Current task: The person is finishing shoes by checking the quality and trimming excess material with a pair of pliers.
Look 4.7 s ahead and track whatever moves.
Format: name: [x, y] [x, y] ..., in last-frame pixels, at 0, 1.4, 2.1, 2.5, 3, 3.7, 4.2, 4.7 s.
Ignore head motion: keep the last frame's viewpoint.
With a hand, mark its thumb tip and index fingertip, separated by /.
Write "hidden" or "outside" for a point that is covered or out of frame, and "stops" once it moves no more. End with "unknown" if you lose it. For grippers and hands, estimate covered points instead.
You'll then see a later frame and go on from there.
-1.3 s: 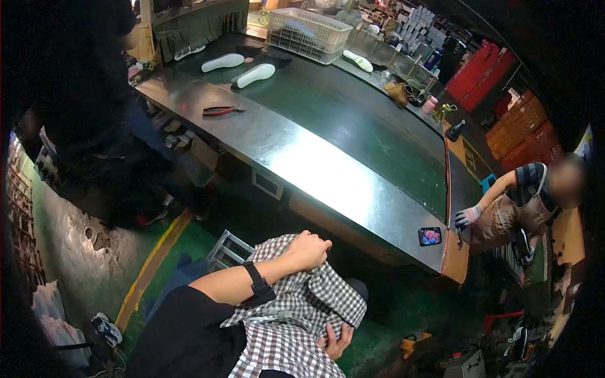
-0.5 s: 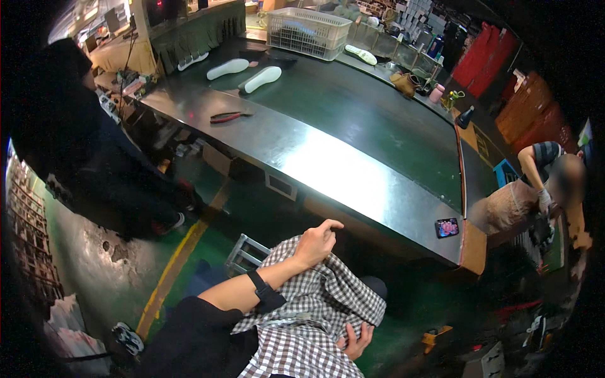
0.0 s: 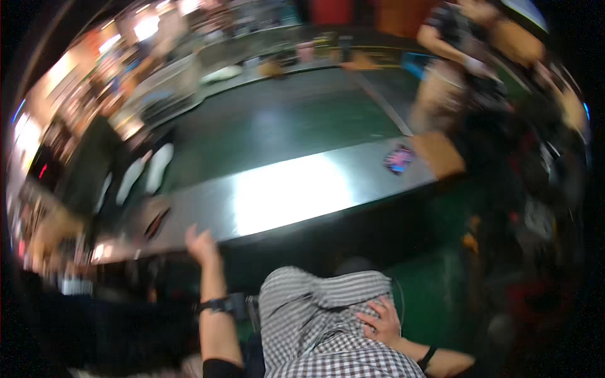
left hand: [208, 233]/[196, 224] [307, 266]/[301, 267] [318, 260]/[314, 261] stops
right hand: [364, 326]/[359, 317] [361, 324]/[357, 313] [381, 318]/[378, 308] stops

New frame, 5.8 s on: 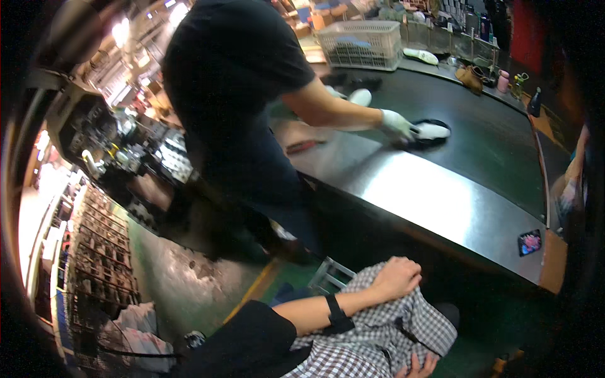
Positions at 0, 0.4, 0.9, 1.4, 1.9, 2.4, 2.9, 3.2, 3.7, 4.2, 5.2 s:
left hand: [418, 277]/[414, 274] [402, 268]/[398, 266] [218, 183]/[226, 184] [374, 291]/[360, 260] [388, 279]/[392, 262] [391, 274]/[391, 263] [394, 274]/[394, 263] [395, 274]/[395, 263] [395, 271]/[395, 262] [394, 269]/[395, 260] outside
right hand: [407, 365]/[417, 353] [401, 360]/[410, 347] [391, 357]/[400, 342] [399, 353]/[405, 340] [398, 351]/[407, 338] [397, 349]/[405, 336] [399, 352]/[406, 340] stops

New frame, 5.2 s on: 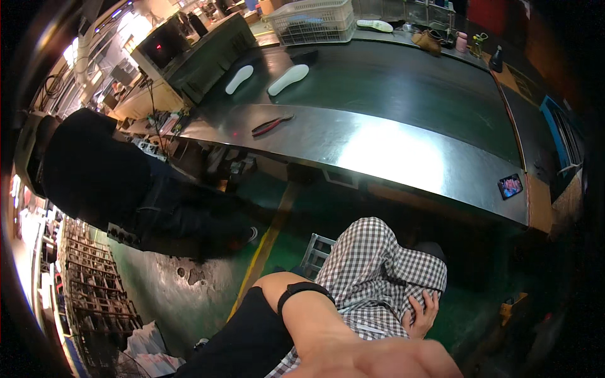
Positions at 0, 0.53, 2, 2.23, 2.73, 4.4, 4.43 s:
left hand: outside/[394, 356] outside outside [391, 366]/[457, 367] [393, 347]/[448, 338] [385, 164]/[399, 164] [383, 165]/[396, 165]

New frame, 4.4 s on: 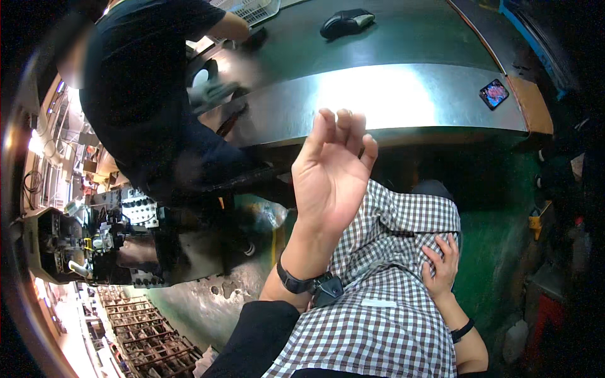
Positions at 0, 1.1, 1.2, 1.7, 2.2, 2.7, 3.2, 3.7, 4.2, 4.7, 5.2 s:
left hand: [310, 120]/[321, 114] [298, 141]/[322, 156] [298, 163]/[350, 196] [284, 338]/[411, 372] [258, 273]/[416, 324] [265, 296]/[420, 337] [308, 121]/[348, 99] [311, 126]/[345, 122] [361, 202]/[350, 181] [345, 194]/[339, 182] [368, 197]/[363, 197]

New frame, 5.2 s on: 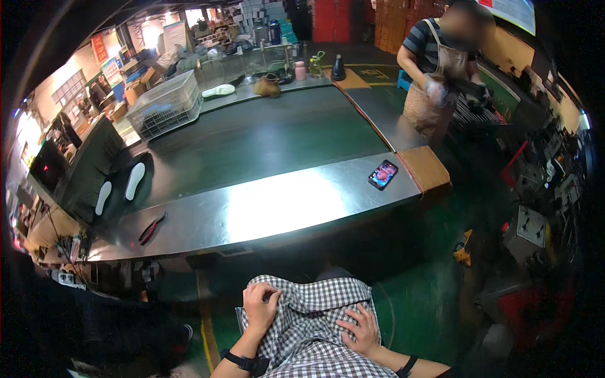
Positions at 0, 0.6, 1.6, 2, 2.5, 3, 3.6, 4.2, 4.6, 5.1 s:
left hand: [280, 291]/[275, 291] [282, 288]/[276, 290] [268, 289]/[263, 290] [267, 287]/[262, 290] [264, 285]/[260, 289] [267, 290]/[263, 293] [285, 289]/[278, 289] [123, 233]/[117, 228] [273, 287]/[262, 276] [283, 280]/[279, 276]

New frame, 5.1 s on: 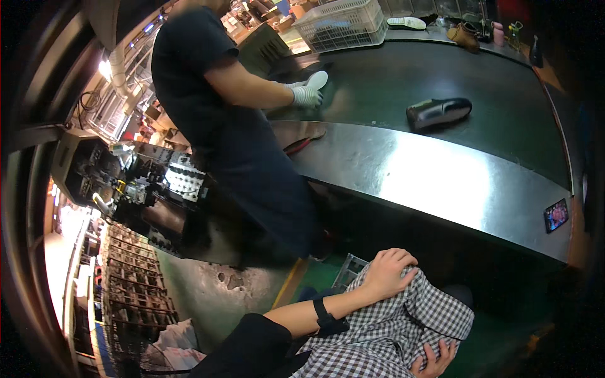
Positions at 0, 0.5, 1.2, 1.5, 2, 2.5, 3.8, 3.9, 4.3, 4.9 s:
left hand: [414, 270]/[413, 263] [389, 267]/[387, 262] [394, 266]/[395, 260] [396, 265]/[396, 259] [341, 201]/[322, 180] [167, 252]/[150, 243] [419, 277]/[416, 276] [419, 282]/[415, 282] [397, 373]/[407, 372] outside/[393, 373]
right hand: [421, 357]/[429, 344] [411, 357]/[418, 346] [415, 355]/[422, 343] [422, 355]/[426, 344] [423, 356]/[427, 345] [423, 354]/[428, 342] [415, 349]/[419, 338] [413, 349]/[417, 338] [426, 343]/[424, 326] [366, 360]/[370, 327]

